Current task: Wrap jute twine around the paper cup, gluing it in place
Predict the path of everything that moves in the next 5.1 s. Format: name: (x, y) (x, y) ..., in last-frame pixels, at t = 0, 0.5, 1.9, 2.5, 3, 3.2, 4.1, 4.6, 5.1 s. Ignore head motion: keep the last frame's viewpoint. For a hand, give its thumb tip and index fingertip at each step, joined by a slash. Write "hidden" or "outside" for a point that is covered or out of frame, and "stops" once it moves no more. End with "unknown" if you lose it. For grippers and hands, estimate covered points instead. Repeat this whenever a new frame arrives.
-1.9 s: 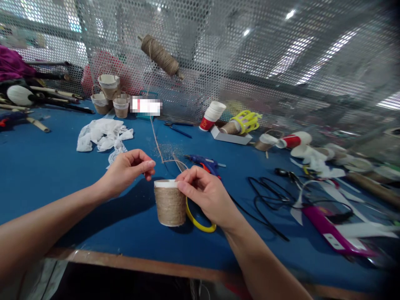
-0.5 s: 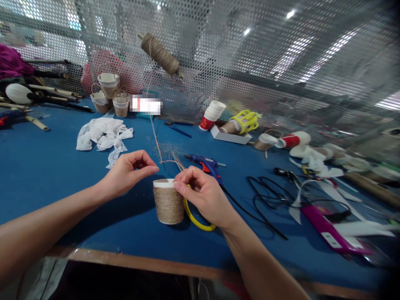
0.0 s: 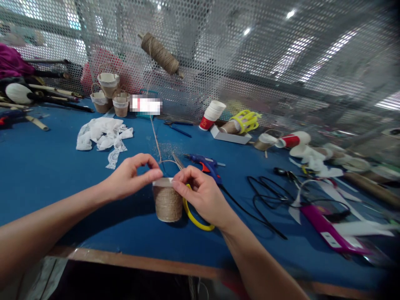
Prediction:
twine-wrapped paper cup: (168, 200) (167, 198) (165, 184) stops
blue hot glue gun: (206, 163) (206, 163) (208, 163) (213, 172) (207, 183) (205, 184) (207, 186) (209, 184) (211, 183)
jute twine strand: (161, 159) (161, 159) (157, 155) (158, 151) stops
left hand: (161, 172)/(156, 175) (170, 195)/(161, 194) (160, 178)/(154, 181) (159, 172)/(154, 177) stops
right hand: (173, 181)/(180, 186) (175, 179)/(180, 185) (208, 172)/(211, 170) (197, 181)/(195, 184) (195, 191)/(196, 198) (195, 192)/(199, 203) (197, 192)/(197, 199) (198, 191)/(196, 199) (200, 189)/(200, 197)

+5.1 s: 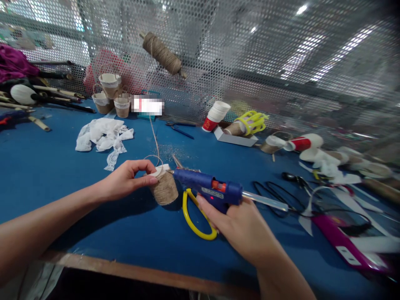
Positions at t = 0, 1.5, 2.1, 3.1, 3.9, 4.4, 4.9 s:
blue hot glue gun: (211, 189) (215, 182) (211, 188) (213, 181) (221, 169) (211, 158) (206, 166)
right hand: (200, 195)/(200, 203) (199, 192)/(219, 219) (196, 199)/(205, 211) (199, 191)/(218, 217) (209, 181)/(206, 185) (204, 163)/(203, 169) (199, 162)/(202, 171)

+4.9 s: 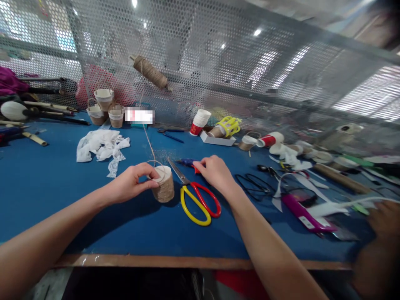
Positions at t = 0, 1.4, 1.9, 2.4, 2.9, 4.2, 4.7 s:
twine-wrapped paper cup: (163, 184) (165, 198) (168, 201) (166, 196) (165, 195) (161, 200) (160, 183)
jute twine strand: (154, 157) (162, 161) (165, 162) (168, 160) (166, 160) (155, 165) (146, 159)
left hand: (157, 182)/(155, 183) (160, 186)/(157, 186) (159, 186)/(156, 186) (157, 180)/(155, 179) (161, 193)/(162, 180) (165, 190)/(162, 195) (157, 176)/(153, 179)
right hand: (191, 162)/(194, 170) (176, 175)/(183, 182) (179, 176)/(185, 181) (181, 176)/(188, 179) (177, 179)/(186, 182) (167, 186)/(172, 192) (198, 165)/(199, 165)

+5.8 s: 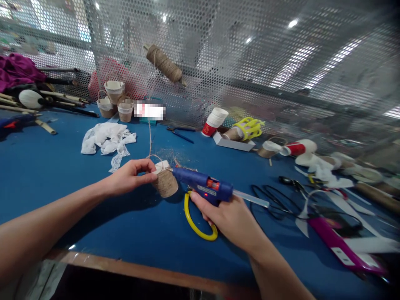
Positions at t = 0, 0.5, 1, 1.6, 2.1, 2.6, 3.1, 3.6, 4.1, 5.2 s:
blue hot glue gun: (206, 185) (201, 189) (200, 192) (200, 192) (204, 188) (203, 190) (206, 187) (208, 186) (203, 191) (208, 185)
left hand: (159, 176)/(153, 178) (158, 176)/(159, 175) (157, 177)/(161, 173) (156, 178)/(162, 173) (157, 178)/(163, 173) stops
right hand: (192, 195)/(200, 209) (189, 195)/(192, 197) (191, 196)/(194, 201) (192, 196)/(194, 202) (193, 193)/(195, 199) (194, 194)/(197, 201) (197, 193)/(196, 202) (196, 196)/(199, 209) (193, 196)/(193, 201) (195, 195)/(206, 211)

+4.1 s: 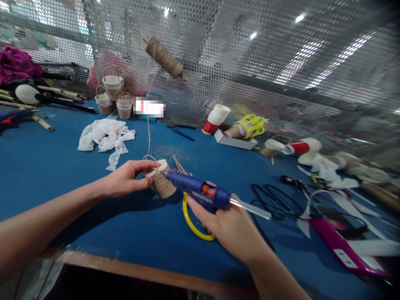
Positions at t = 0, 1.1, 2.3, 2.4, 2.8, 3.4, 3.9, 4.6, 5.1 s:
twine-wrapped paper cup: (162, 180) (163, 181) (163, 180) (163, 180) (163, 180) (163, 180) (163, 179) (166, 202) (168, 206)
blue hot glue gun: (201, 190) (207, 184) (202, 189) (206, 187) (206, 181) (216, 162) (210, 166) (214, 171) (214, 171)
jute twine strand: (149, 154) (149, 155) (149, 154) (149, 154) (149, 155) (148, 154) (147, 154) (160, 158) (175, 157)
left hand: (154, 179)/(165, 170) (154, 180)/(164, 170) (155, 179)/(166, 167) (154, 180)/(165, 167) (154, 181)/(165, 169) (155, 180)/(164, 173) (157, 184)/(163, 174) (163, 201)/(163, 198) (163, 202)/(159, 196)
right hand: (191, 195)/(191, 200) (193, 193)/(204, 211) (190, 197)/(194, 206) (193, 195)/(197, 207) (193, 189)/(199, 204) (210, 167)/(210, 170) (208, 167)/(213, 178) (180, 180)/(184, 186) (189, 183)/(193, 189)

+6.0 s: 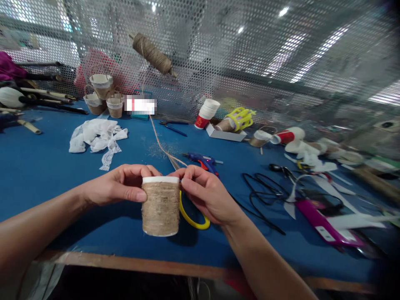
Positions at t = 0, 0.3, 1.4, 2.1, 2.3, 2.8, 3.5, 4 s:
twine-wrapped paper cup: (161, 206) (161, 206) (157, 201) (157, 203) (156, 205) (159, 186) (155, 187) (157, 175)
blue hot glue gun: (204, 162) (204, 162) (204, 162) (204, 162) (204, 162) (203, 163) (202, 162) (206, 153)
jute twine strand: (164, 151) (167, 151) (159, 156) (159, 155) (156, 156) (150, 155) (142, 155) (139, 150)
left hand: (148, 196)/(147, 192) (147, 195)/(151, 191) (162, 200)/(158, 196) (163, 199)/(160, 197) (163, 197)/(160, 199) (157, 180)/(150, 183) (149, 185)/(142, 185) (151, 174)/(145, 178)
right hand: (181, 181)/(189, 186) (182, 183)/(190, 185) (170, 190)/(177, 195) (169, 190)/(176, 195) (167, 192)/(173, 199) (209, 160)/(211, 160) (203, 164)/(205, 167) (194, 166)/(194, 169)

